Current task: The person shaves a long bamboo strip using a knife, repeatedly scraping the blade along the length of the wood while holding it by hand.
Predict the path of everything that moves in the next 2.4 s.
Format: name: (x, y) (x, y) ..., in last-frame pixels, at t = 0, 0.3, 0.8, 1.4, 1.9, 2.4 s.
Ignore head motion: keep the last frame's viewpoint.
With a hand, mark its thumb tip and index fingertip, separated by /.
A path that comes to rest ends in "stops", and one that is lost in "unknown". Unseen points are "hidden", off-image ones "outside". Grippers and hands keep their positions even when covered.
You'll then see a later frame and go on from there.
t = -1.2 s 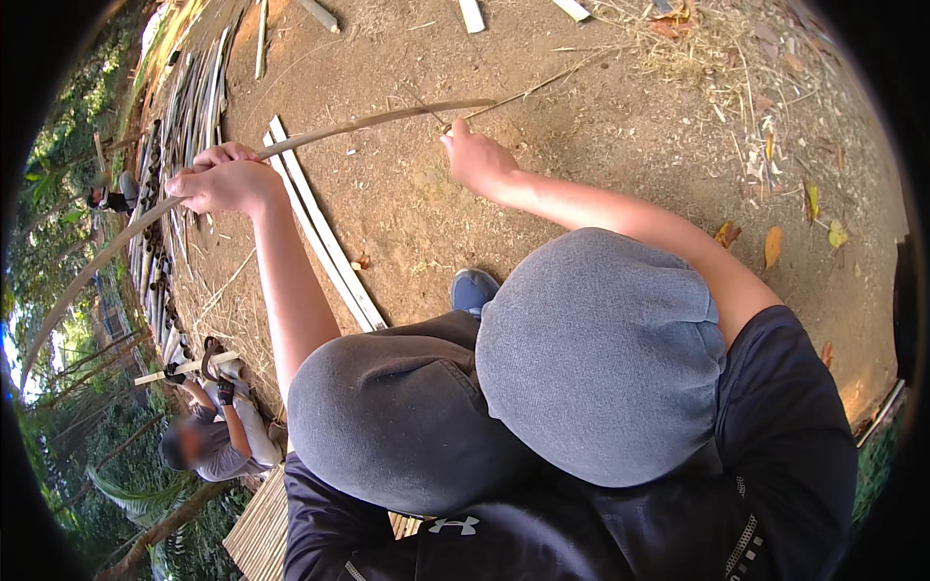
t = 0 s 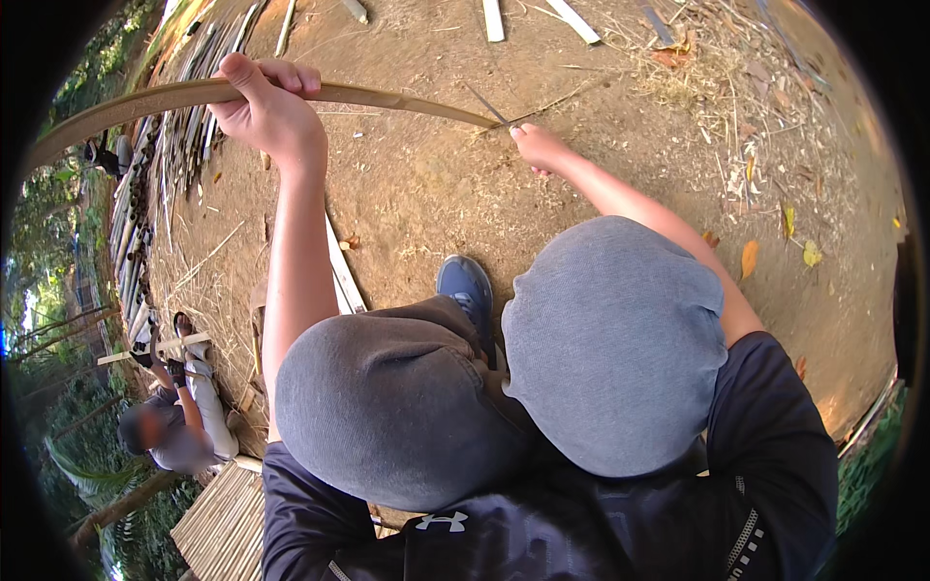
small knife: (498, 116) (467, 112) (480, 115) (482, 134) (495, 134) (466, 114)
left hand: (233, 58)/(253, 69) (227, 56)/(244, 78) (224, 45)/(231, 73) (195, 89)/(238, 91) (188, 98)/(236, 77) (194, 86)/(242, 72)
right hand: (515, 127)/(522, 146) (491, 131)/(497, 144) (491, 136)/(499, 144) (487, 161)/(496, 171) (504, 153)/(511, 164) (490, 139)/(498, 148)

